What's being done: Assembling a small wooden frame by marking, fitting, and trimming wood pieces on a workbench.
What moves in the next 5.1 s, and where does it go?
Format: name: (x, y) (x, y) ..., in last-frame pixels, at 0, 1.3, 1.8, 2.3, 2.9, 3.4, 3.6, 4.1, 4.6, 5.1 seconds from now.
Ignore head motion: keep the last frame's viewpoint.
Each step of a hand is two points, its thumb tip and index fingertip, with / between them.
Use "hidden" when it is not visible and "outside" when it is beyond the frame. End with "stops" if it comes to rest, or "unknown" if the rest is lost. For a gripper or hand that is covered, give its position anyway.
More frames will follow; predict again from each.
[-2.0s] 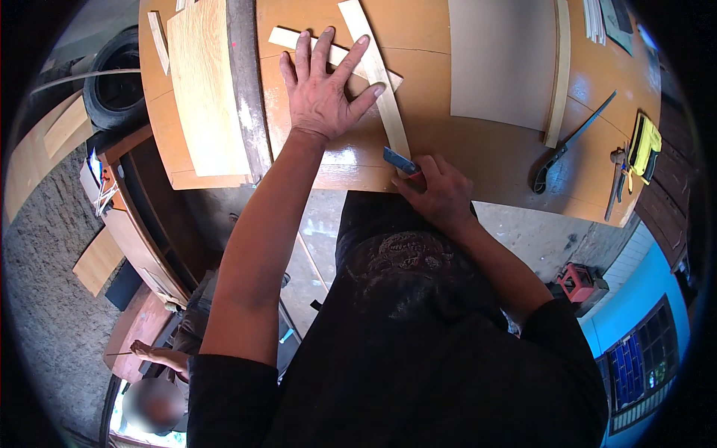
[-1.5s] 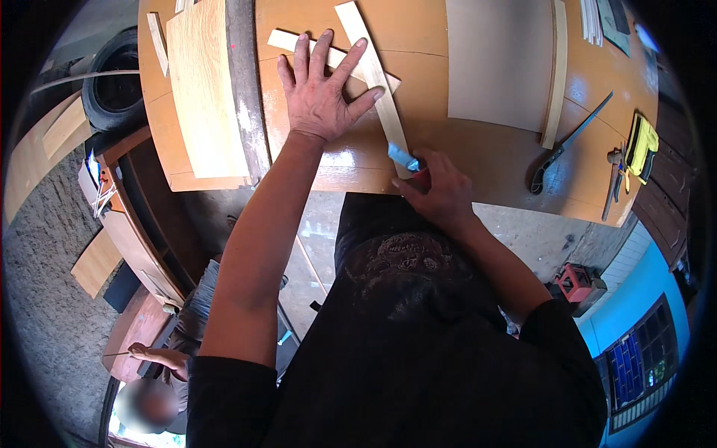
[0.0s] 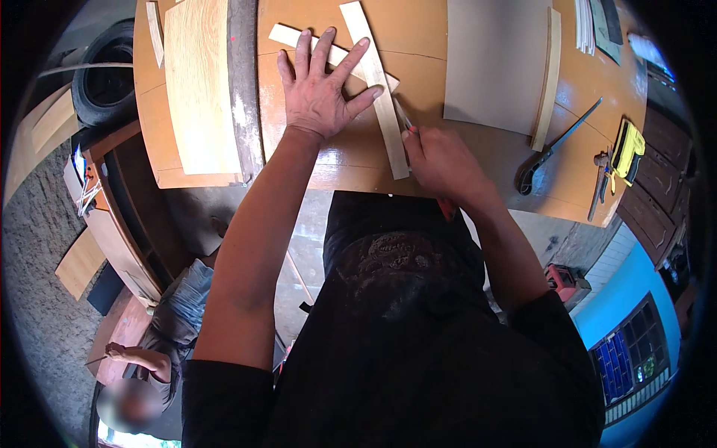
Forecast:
long pale wooden strip: (379, 86) (382, 86) (381, 87) (379, 87) (456, 77) (500, 112) (521, 122) (520, 139) (504, 128) (517, 106)
short pale wooden strip: (334, 55) (334, 55) (334, 55) (334, 55) (334, 55) (335, 55) (348, 57) (325, 78) (319, 87) (269, 160)
red utility knife: (426, 162) (420, 137) (425, 139) (434, 164) (467, 148) (497, 173) (514, 180) (516, 192) (511, 183) (518, 166)
right hand: (410, 130)/(418, 146) (407, 102)/(417, 123) (411, 109)/(419, 129) (410, 135)/(424, 150) (435, 141)/(456, 141) (478, 164)/(494, 168) (492, 174)/(505, 175) (495, 185)/(507, 184) (489, 181)/(505, 180) (496, 158)/(506, 151)

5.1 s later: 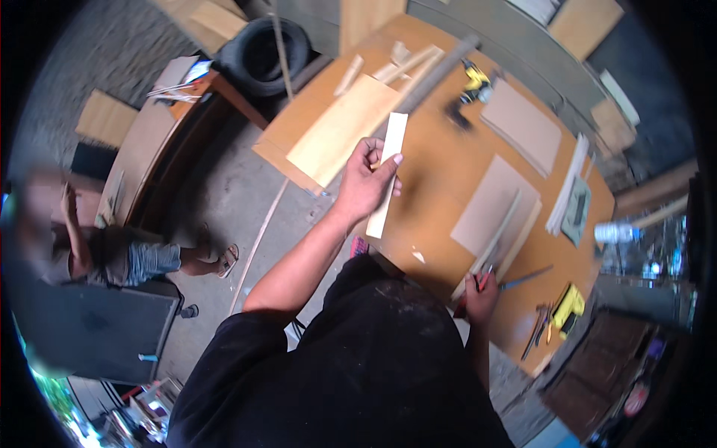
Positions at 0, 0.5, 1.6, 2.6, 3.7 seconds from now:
long pale wooden strip: (492, 246) (446, 216) (448, 217) (435, 228) (396, 210)
short pale wooden strip: (388, 175) (252, 181) (189, 201) (388, 213) (382, 210)
red utility knife: (479, 286) (452, 248) (448, 244) (443, 262) (406, 243)
left hand: (399, 157)/(388, 151) (250, 157)/(244, 156) (186, 185)/(183, 177) (399, 210)/(392, 189) (395, 201)/(392, 176)
right hand: (468, 275)/(475, 275) (439, 243)/(447, 245) (441, 232)/(449, 239) (427, 260)/(438, 264) (393, 242)/(407, 238)

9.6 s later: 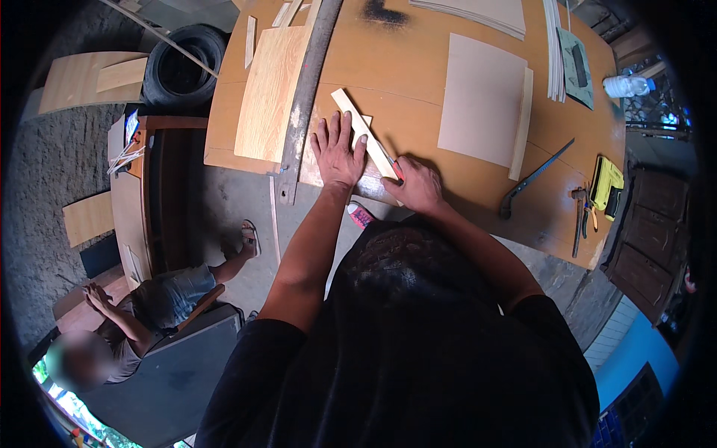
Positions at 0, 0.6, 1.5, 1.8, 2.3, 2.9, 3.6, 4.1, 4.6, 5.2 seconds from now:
right hand: (385, 181)/(401, 170) (382, 188)/(397, 170) (389, 185)/(397, 169) (390, 184)/(399, 169) (390, 184)/(398, 167) (389, 185)/(398, 168) (384, 195)/(395, 173) stops

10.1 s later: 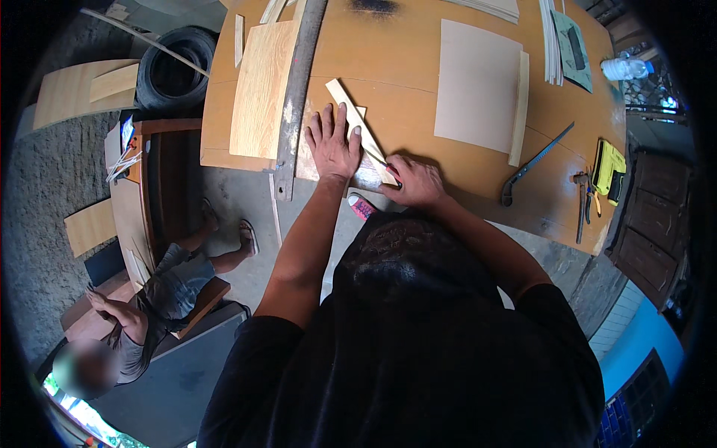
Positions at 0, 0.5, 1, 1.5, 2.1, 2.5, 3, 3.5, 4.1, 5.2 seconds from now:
long pale wooden strip: (363, 133) (363, 133) (365, 135) (368, 134) (372, 133) (372, 134) (373, 133) (375, 133) (376, 132) (471, 104)
red utility knife: (393, 170) (394, 169) (395, 170) (402, 168) (391, 139) (405, 146) (398, 133) (395, 130) (395, 129) (486, 138)
right hand: (383, 189)/(391, 163) (386, 187)/(391, 160) (385, 187)/(390, 160) (389, 173)/(400, 164) (373, 125)/(383, 127) (387, 137)/(400, 141) (377, 118)/(393, 127) (373, 117)/(391, 126) (374, 114)/(392, 123) (469, 128)/(484, 127)

